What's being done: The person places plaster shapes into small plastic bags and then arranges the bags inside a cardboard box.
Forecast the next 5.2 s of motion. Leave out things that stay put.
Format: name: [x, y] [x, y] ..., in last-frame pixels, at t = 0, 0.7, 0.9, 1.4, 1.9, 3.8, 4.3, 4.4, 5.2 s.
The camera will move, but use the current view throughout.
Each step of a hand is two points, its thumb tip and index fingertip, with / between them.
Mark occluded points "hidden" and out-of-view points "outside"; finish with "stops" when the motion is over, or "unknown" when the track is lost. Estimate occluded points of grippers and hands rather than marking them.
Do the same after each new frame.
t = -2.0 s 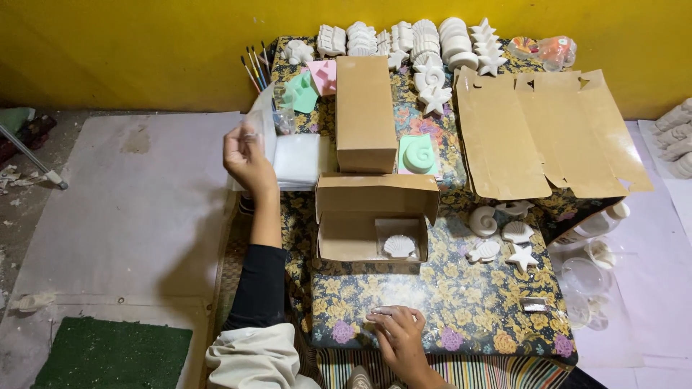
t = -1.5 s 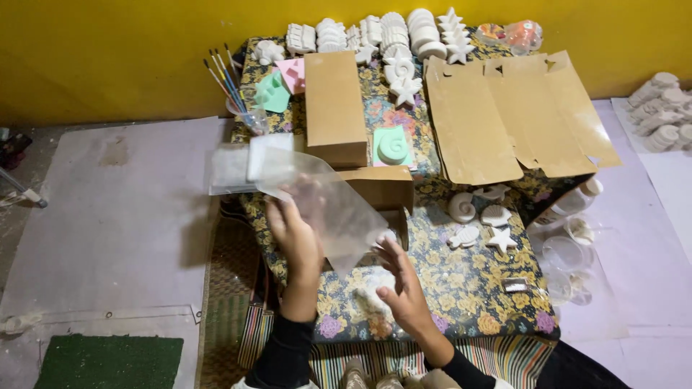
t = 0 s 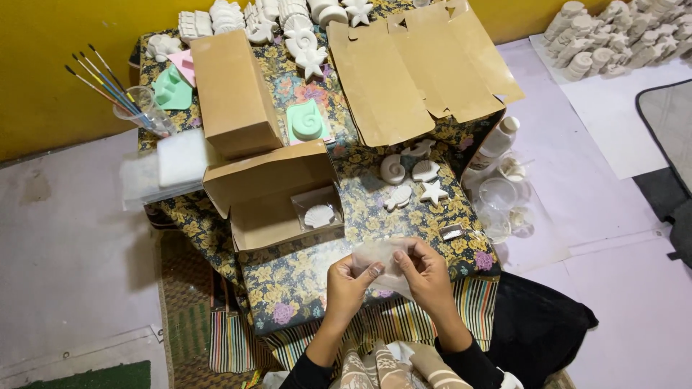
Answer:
small clear plastic bag: [384, 267] [382, 289] [384, 288] [383, 287] [372, 267] [346, 263] stops
left hand: [380, 268]/[377, 269] [382, 286]/[382, 279] [383, 284]/[383, 278] [392, 286]/[387, 279] [377, 271]/[375, 258] [346, 271]/[340, 272] unknown
right hand: [395, 256]/[390, 248] [390, 285]/[395, 281] [386, 285]/[400, 283] [386, 275]/[389, 269] [382, 183]/[406, 173] [340, 52]/[340, 46] [317, 42]/[320, 29] [317, 41]/[322, 26] [326, 45]/[324, 44]

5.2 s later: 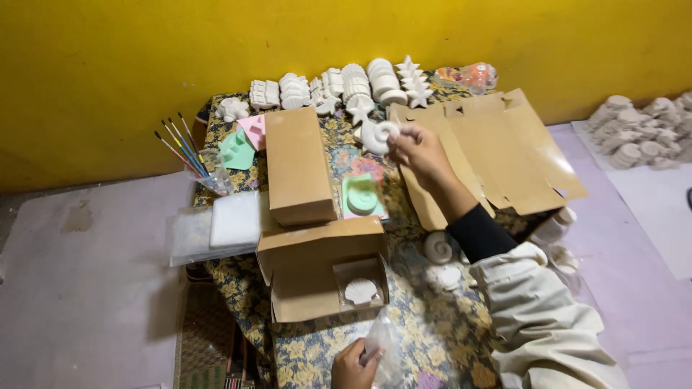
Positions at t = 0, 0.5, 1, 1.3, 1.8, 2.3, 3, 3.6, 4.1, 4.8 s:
small clear plastic bag: [382, 348] [378, 382] outside outside outside outside outside outside outside outside
white plaster spiral shell: [378, 135] [416, 310] outside outside outside outside outside [387, 377] [385, 361] [393, 373]
left hand: [379, 350]/[374, 353] [377, 361]/[375, 352] outside/[395, 382] outside outside outside outside/[390, 383] [390, 373]/[384, 367] [384, 362]/[379, 351] [394, 352]/[391, 344]
right hand: [393, 137]/[390, 135] [432, 314]/[430, 286] [424, 380]/[415, 363] outside/[412, 384] [420, 379]/[410, 366] [427, 381]/[413, 374] [408, 384]/[396, 372] [393, 363]/[399, 368] [406, 352]/[391, 342] [398, 374]/[392, 376]

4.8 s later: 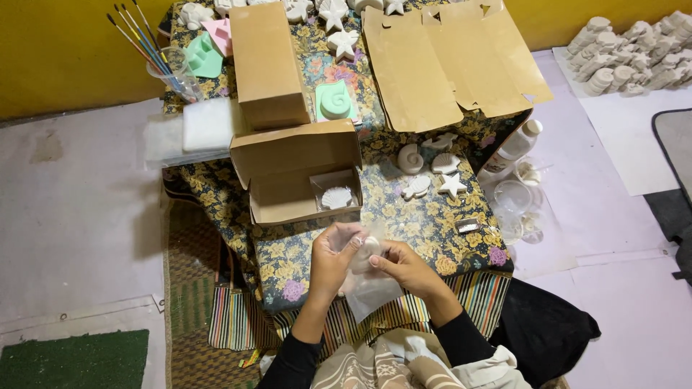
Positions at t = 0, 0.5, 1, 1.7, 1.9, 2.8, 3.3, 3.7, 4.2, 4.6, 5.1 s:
small clear plastic bag: [368, 274] [367, 282] [368, 265] [372, 245] [372, 244] [366, 232] [367, 234] [362, 240] [360, 237] [359, 233] [360, 231]
left hand: [365, 236]/[362, 230] [373, 236]/[371, 236] [359, 222]/[359, 222] [368, 260]/[369, 254] [364, 260]/[367, 252] [363, 262]/[359, 247] [356, 255]/[358, 239] [355, 261]/[355, 250] [352, 247]/[358, 241] [359, 257]/[353, 240] [355, 253]/[354, 239]
right hand: [370, 258]/[365, 260] [372, 261]/[369, 256] [369, 266]/[362, 236] [379, 224]/[380, 233] [381, 224]/[382, 229] [375, 232]/[368, 235] [372, 235]/[368, 238] [372, 241]/[367, 241] [373, 237]/[367, 234] [372, 235]/[366, 230] [366, 251]/[366, 226]

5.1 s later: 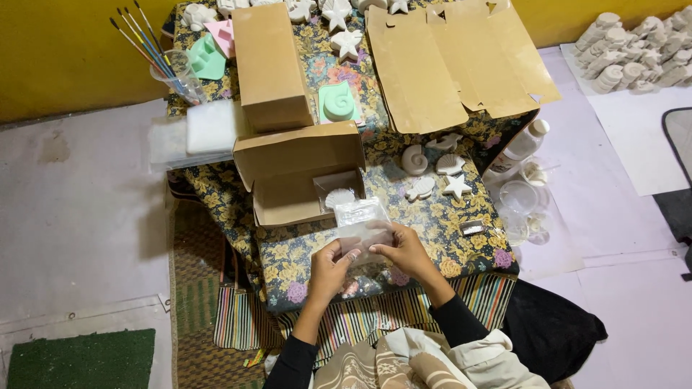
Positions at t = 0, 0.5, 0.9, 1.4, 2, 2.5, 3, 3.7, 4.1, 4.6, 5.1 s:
small clear plastic bag: [363, 232] [363, 239] [362, 243] stops
left hand: [358, 254]/[356, 240] [349, 239]/[349, 230] [343, 232]/[346, 226] [336, 240]/[347, 235] [346, 241]/[346, 233] [350, 241]/[349, 234] [343, 243]/[347, 235] [346, 255]/[351, 247] [347, 247]/[348, 240] [347, 248]/[350, 241] [353, 253]/[352, 243]
right hand: [369, 253]/[369, 227] [376, 236]/[371, 223] [381, 226]/[374, 219] [385, 229]/[380, 231] [388, 228]/[378, 216] [382, 233]/[378, 222] [383, 237]/[379, 227] [385, 232]/[379, 237] [383, 239]/[376, 221] [385, 239]/[382, 233] [386, 235]/[379, 240]

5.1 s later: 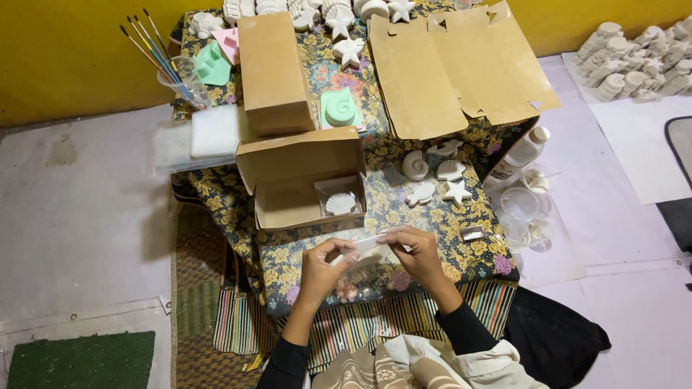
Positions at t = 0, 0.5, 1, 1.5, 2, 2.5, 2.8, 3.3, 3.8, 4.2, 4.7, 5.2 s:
small clear plastic bag: [368, 250] [367, 252] [367, 256] [364, 251] [366, 251] [364, 255] [363, 254] [362, 254] [363, 254] [357, 255] [302, 197] [297, 199]
white plaster spiral shell: [368, 255] [366, 257] [366, 258] [365, 256] [366, 255] [364, 257] [363, 256] [362, 258] [363, 257] [358, 257] [301, 201] [297, 202]
left hand: [355, 257]/[354, 246] [350, 251]/[349, 242] [348, 255]/[353, 249] [358, 258]/[350, 243] [350, 247]/[347, 240] [348, 252]/[350, 246] [346, 253]/[351, 245] [353, 251]/[349, 242] [352, 252]/[351, 248] [343, 246]/[342, 245] [287, 187]/[288, 186] [286, 196]/[279, 194]
right hand: [387, 239]/[380, 244] [385, 243]/[383, 229] [384, 242]/[382, 243] [386, 241]/[379, 245] [382, 241]/[380, 235] [382, 243]/[378, 246] [382, 243]/[377, 247] [376, 250]/[371, 247] [376, 244]/[374, 238] [375, 240]/[372, 239] [322, 180]/[322, 179] [318, 185]/[330, 193]

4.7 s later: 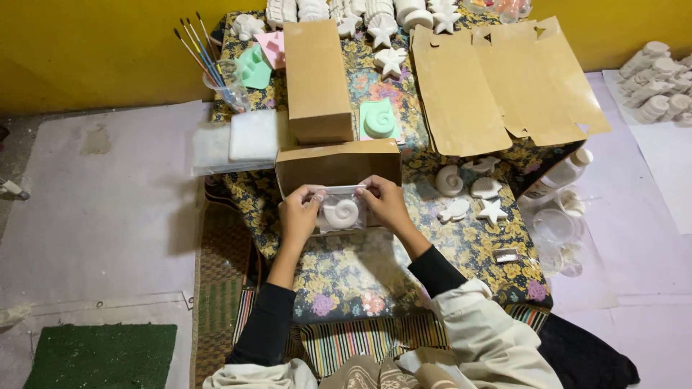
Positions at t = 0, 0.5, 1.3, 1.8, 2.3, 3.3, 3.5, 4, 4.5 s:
left hand: [323, 195]/[323, 194] [318, 202]/[311, 200] [321, 205]/[315, 209] [326, 206]/[322, 202] [331, 211]/[328, 206] [347, 223]/[342, 201] [351, 226]/[345, 202] [354, 215]/[351, 202] [347, 260]/[352, 255]
right hand: [357, 190]/[357, 189] [352, 194]/[364, 204] [364, 198]/[373, 206] [366, 197]/[369, 204] [363, 201]/[363, 201] [381, 201]/[374, 188] [384, 207]/[377, 195] [392, 215]/[388, 207] [385, 211]/[384, 206]

